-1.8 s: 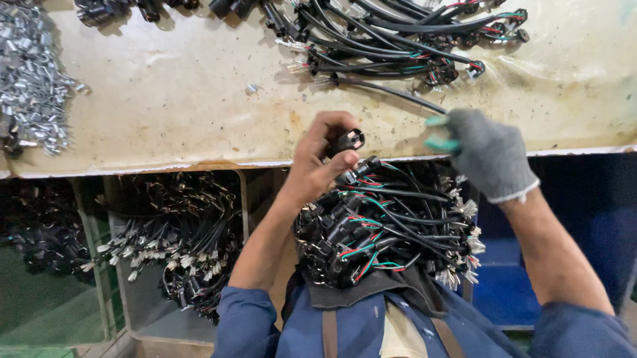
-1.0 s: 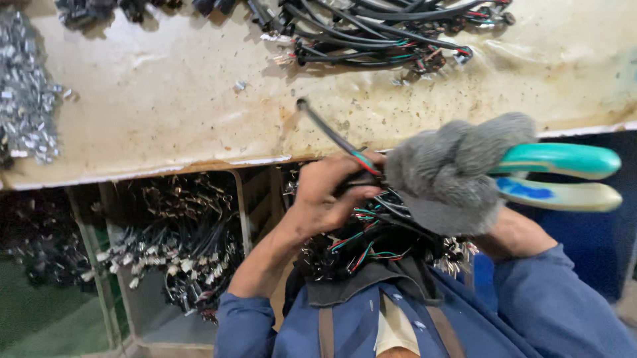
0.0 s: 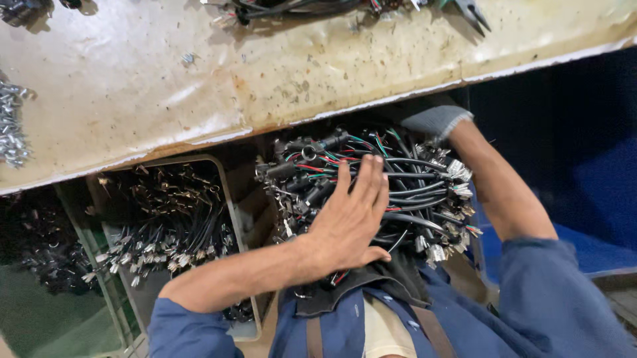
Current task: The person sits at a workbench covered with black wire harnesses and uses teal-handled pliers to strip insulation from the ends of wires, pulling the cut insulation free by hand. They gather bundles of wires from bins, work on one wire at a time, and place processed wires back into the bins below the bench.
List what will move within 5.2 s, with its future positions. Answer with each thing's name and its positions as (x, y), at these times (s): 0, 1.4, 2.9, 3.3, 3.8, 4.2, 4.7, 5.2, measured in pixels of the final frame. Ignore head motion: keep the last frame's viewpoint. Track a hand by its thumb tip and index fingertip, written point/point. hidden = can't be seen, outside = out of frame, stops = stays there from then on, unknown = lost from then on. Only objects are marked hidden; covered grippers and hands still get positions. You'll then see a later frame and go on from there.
large bundle of assembled wire harnesses: (368, 199) (377, 197) (328, 194) (164, 320) (154, 298) (151, 290) (136, 274) (136, 274)
left hand: (388, 259)/(382, 173) (398, 185)/(423, 127) (379, 190)/(370, 112) (236, 238)/(145, 175) (188, 259)/(138, 251) (188, 260)/(146, 248) (201, 237)/(151, 234) (195, 165)/(165, 145)
right hand: (379, 110)/(375, 87) (424, 183)/(430, 145) (337, 188)/(334, 184) (241, 275)/(237, 276) (224, 264)/(217, 255) (343, 163)/(342, 129) (349, 167)/(338, 147) (333, 151)/(323, 138)

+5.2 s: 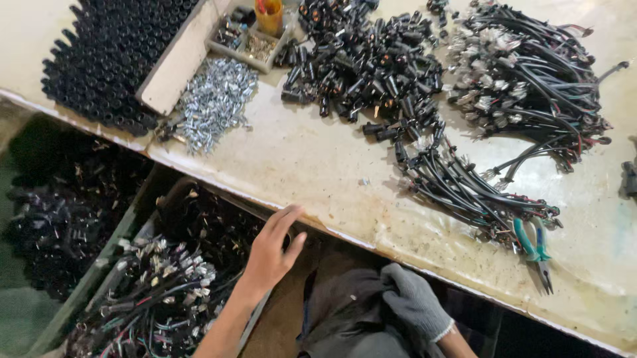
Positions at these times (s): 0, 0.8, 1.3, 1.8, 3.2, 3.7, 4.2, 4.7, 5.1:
teal-handled pliers: (535, 251) (516, 227) hidden hidden (536, 255) (456, 240) (521, 300) (460, 277) (511, 298)
pile of black switch housings: (363, 65) (363, 65) (373, 54) (377, 60) (370, 144) stops
black switch housing: hidden hidden hidden hidden hidden hidden (396, 213) (416, 241) (424, 280)
left hand: (301, 237)/(297, 211) (375, 53)/(364, 26) outside (372, 17)/(365, 1) (420, 152)/(433, 129) (397, 169)/(418, 154) (396, 213)/(400, 200) (415, 253)/(421, 235) (423, 287)/(427, 269)
right hand: (387, 294)/(385, 279) (504, 224)/(527, 213) unknown

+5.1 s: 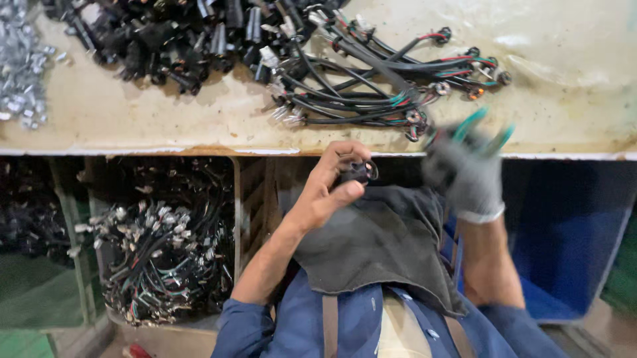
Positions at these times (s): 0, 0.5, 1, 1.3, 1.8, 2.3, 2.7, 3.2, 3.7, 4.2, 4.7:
teal-handled pliers: (480, 137) (424, 166) (505, 177) (499, 164) (429, 115) (419, 144) (433, 120) (405, 82) (384, 147) (413, 138) (390, 154)
black switch housing: (356, 173) (360, 184) (351, 198) (367, 201) (352, 195) (338, 189) stops
black wire harness: (383, 70) (303, 118) (317, 164) (333, 163) (408, 208) stops
black switch housing: hidden hidden hidden hidden hidden hidden (229, 98) (351, 141) (339, 125) (329, 126) (331, 125)
left hand: (355, 182)/(363, 154) (360, 179)/(371, 173) (359, 210)/(364, 185) (374, 218)/(375, 177) (357, 196)/(357, 177) (272, 74)/(255, 52) (246, 103)/(229, 90) (373, 148)/(361, 128) (360, 126)/(345, 105) (348, 126)/(335, 106) (344, 132)/(342, 109)
right hand: (432, 146)/(431, 139) (378, 182)/(375, 165) (406, 173)/(404, 160) (406, 158)/(410, 144) (440, 102)/(434, 83) (424, 144)/(427, 114) (437, 109)/(449, 83) (421, 83)/(409, 65) (408, 132)/(400, 110) (434, 139)/(431, 116) (407, 153)/(405, 135)

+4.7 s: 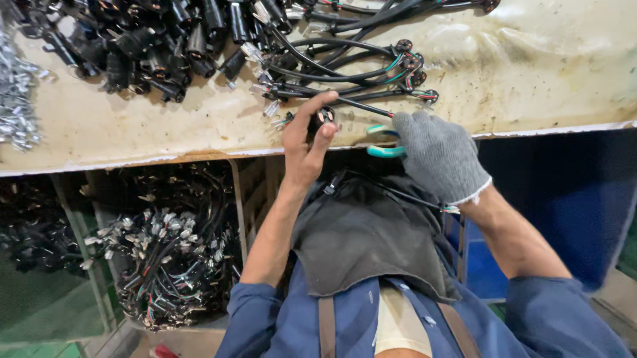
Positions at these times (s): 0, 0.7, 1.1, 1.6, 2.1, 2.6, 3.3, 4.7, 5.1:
teal-handled pliers: (386, 142) (383, 191) (491, 163) (362, 66) (398, 67) (401, 113) (400, 137) (433, 116) (407, 162)
black switch housing: (322, 119) (351, 176) (352, 180) (366, 198) hidden hidden hidden hidden hidden
black wire harness: (353, 103) (310, 124) (310, 130) (334, 125) (396, 192) (396, 192) (396, 192) hidden hidden
black switch housing: hidden hidden hidden hidden hidden (215, 66) (306, 170) (329, 150) (351, 182)
black wire harness: (353, 93) (353, 93) (353, 93) (353, 93) (353, 93) (353, 93) (353, 93) (353, 103) (332, 130)
left hand: (336, 125)/(333, 101) (368, 172)/(372, 156) (362, 184)/(363, 166) (374, 207)/(359, 146) (326, 166)/(325, 148) (233, 67)/(209, 54) (316, 163)/(318, 162) (336, 154)/(341, 135) (367, 181)/(361, 159)
right hand: (404, 140)/(400, 122) (374, 176)/(370, 167) (426, 163)/(425, 165) (341, 76)/(348, 66) (409, 55)/(402, 38) (421, 98)/(414, 81) (404, 128)/(411, 113) (438, 117)/(437, 102) (372, 181)/(377, 173)

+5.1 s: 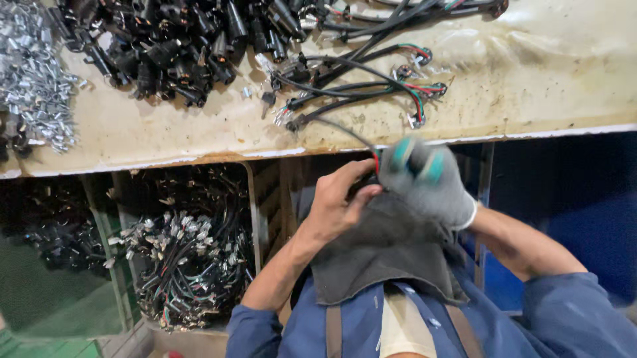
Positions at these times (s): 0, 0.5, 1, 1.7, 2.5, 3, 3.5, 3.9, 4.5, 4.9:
teal-handled pliers: (418, 162) (512, 119) (437, 106) (442, 108) (439, 109) (426, 111) (409, 109) (460, 174) (505, 175) (445, 94)
pile of black switch housings: (174, 45) (174, 45) (174, 45) (174, 45) (208, 19) (207, 55) stops
black switch housing: (362, 183) (386, 188) hidden hidden hidden hidden hidden hidden hidden hidden
black switch housing: hidden hidden hidden hidden hidden hidden (234, 89) (363, 165) (362, 185) (358, 187)
black wire harness: (358, 66) (358, 66) (359, 50) (370, 50) (367, 50) (369, 50) (371, 52) (353, 103) (312, 130) (423, 216)
left hand: (378, 183)/(373, 161) (400, 200)/(400, 165) (261, 99)/(253, 83) (243, 111)/(234, 88) (163, 23)/(131, 13) (222, 62)/(204, 44) (252, 94)/(249, 67) (366, 169)/(378, 157) (376, 191)/(377, 170) (365, 194)/(380, 160)
right hand: (384, 181)/(388, 173) (450, 142)/(449, 158) (440, 107)/(447, 98) (440, 100)/(451, 100) (439, 98)/(447, 99) (435, 108)/(441, 97) (416, 108)/(419, 97) (402, 166)/(415, 159) (445, 176)/(444, 182) (428, 94)/(441, 82)

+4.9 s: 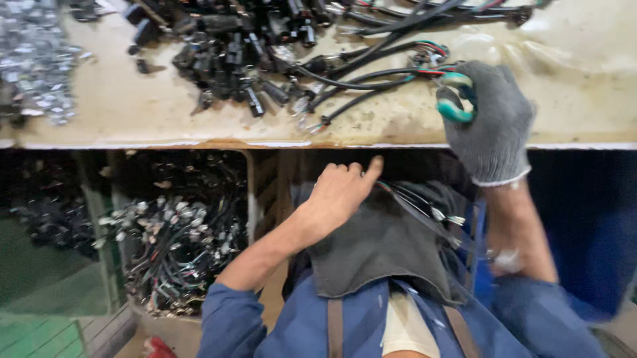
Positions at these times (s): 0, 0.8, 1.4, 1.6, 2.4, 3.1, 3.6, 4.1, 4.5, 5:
teal-handled pliers: (456, 98) (417, 101) (383, 198) (426, 150) (396, 154) (418, 107) (422, 134) (446, 132) (472, 169) (543, 174)
black switch housing: hidden (331, 137) (366, 167) (375, 166) (340, 141) hidden hidden hidden hidden hidden
black wire harness: (363, 96) (369, 96) (353, 95) (347, 104) (343, 88) (419, 193) (419, 193) (419, 193) hidden hidden
black switch housing: hidden (311, 65) (311, 65) (311, 65) (311, 65) (311, 65) (333, 115) (352, 159) (372, 169) (376, 179)
black wire harness: hidden hidden hidden hidden hidden (397, 46) (401, 62) (411, 60) (394, 85) (337, 115)
left hand: (365, 193)/(383, 160) (348, 148)/(340, 124) (381, 166)/(386, 149) (388, 168)/(390, 148) (363, 140)/(361, 103) (344, 189)/(349, 176) (323, 64)/(309, 48) (365, 155)/(368, 152) (375, 172)/(387, 160) (382, 179)/(389, 164)
right hand: (439, 97)/(453, 86) (415, 113)/(436, 95) (394, 181)/(390, 165) (396, 164)/(399, 154) (401, 148)/(397, 136) (430, 116)/(423, 88) (427, 139)/(432, 124) (446, 129)/(456, 119) (429, 152)/(432, 150) (474, 163)/(460, 185)

